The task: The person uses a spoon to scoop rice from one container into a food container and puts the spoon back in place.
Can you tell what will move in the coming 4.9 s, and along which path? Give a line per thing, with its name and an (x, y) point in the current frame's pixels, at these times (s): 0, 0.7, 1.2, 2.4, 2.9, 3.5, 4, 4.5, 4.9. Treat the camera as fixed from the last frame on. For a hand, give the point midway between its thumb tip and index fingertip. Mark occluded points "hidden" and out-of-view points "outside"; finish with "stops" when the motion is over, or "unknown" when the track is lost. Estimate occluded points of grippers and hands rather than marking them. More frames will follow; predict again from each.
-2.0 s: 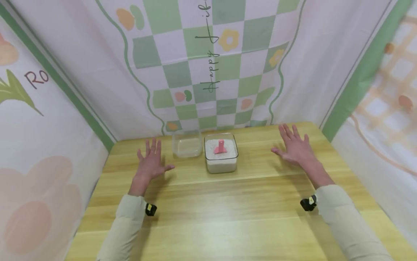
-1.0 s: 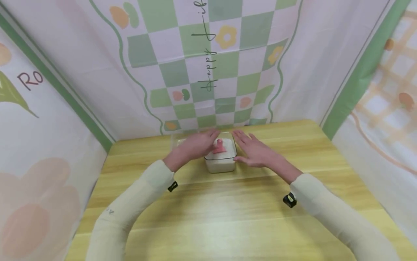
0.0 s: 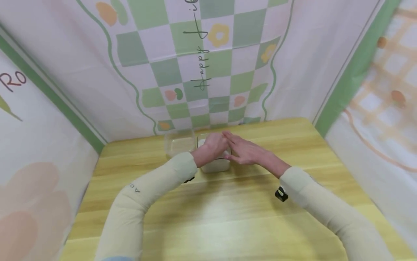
pink plastic scoop: (213, 149) (209, 144) (211, 141) (209, 151) (207, 150) (205, 147) (200, 146) (192, 143) (184, 142)
left hand: (233, 145) (215, 137) (211, 142) (208, 156) (205, 158) (201, 157) (197, 156) (190, 154) (183, 154)

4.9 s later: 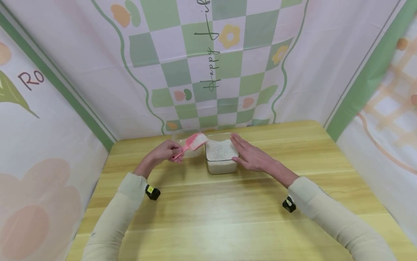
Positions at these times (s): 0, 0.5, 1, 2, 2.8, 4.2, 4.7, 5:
pink plastic scoop: (192, 143) (183, 141) (179, 141) (178, 142) (178, 142) (178, 138) (183, 136) (191, 135)
left hand: (191, 154) (183, 152) (181, 151) (179, 151) (178, 151) (174, 148) (182, 145) (189, 145)

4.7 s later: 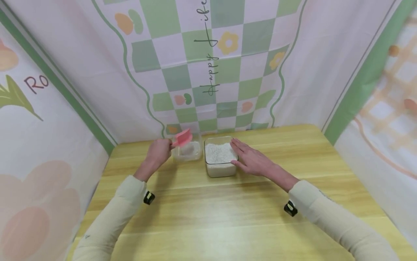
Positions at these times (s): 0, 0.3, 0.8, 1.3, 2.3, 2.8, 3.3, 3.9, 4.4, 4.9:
pink plastic scoop: (182, 138) (191, 138) (206, 141) (214, 146) (219, 155) (217, 155) (217, 155) (215, 152) (214, 151) (209, 148)
left hand: (181, 148) (189, 147) (202, 147) (212, 149) (222, 157) (218, 159) (215, 159) (213, 158) (211, 158) (207, 158)

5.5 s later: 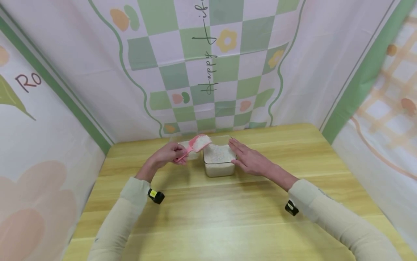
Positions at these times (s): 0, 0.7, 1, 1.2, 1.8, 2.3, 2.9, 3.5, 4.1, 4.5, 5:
pink plastic scoop: (196, 144) (182, 144) (180, 145) (179, 145) (179, 146) (179, 147) (177, 147) (176, 146) (176, 145) (175, 144) (179, 143)
left hand: (195, 155) (183, 155) (180, 155) (179, 154) (179, 153) (178, 152) (175, 152) (175, 149) (176, 148) (174, 148) (178, 147)

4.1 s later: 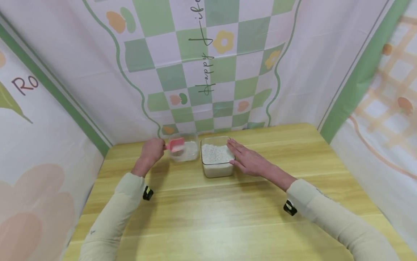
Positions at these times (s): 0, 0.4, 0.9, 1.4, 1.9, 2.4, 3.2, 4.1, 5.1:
pink plastic scoop: (175, 146) (173, 145) (177, 144) (183, 138) (197, 138) (207, 143) (219, 148) (217, 151) (214, 154)
left hand: (174, 149) (172, 149) (176, 148) (180, 144) (193, 144) (200, 146) (227, 150) (221, 148) (212, 155)

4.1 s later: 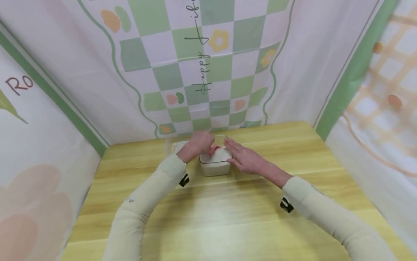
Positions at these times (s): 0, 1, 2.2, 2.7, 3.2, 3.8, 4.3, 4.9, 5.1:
pink plastic scoop: (214, 150) (211, 153) (205, 150) (203, 147) (199, 145) (187, 144) (177, 146) stops
left hand: (218, 147) (209, 154) (202, 154) (199, 152) (195, 151) (184, 152) (177, 153) (174, 153) (174, 152)

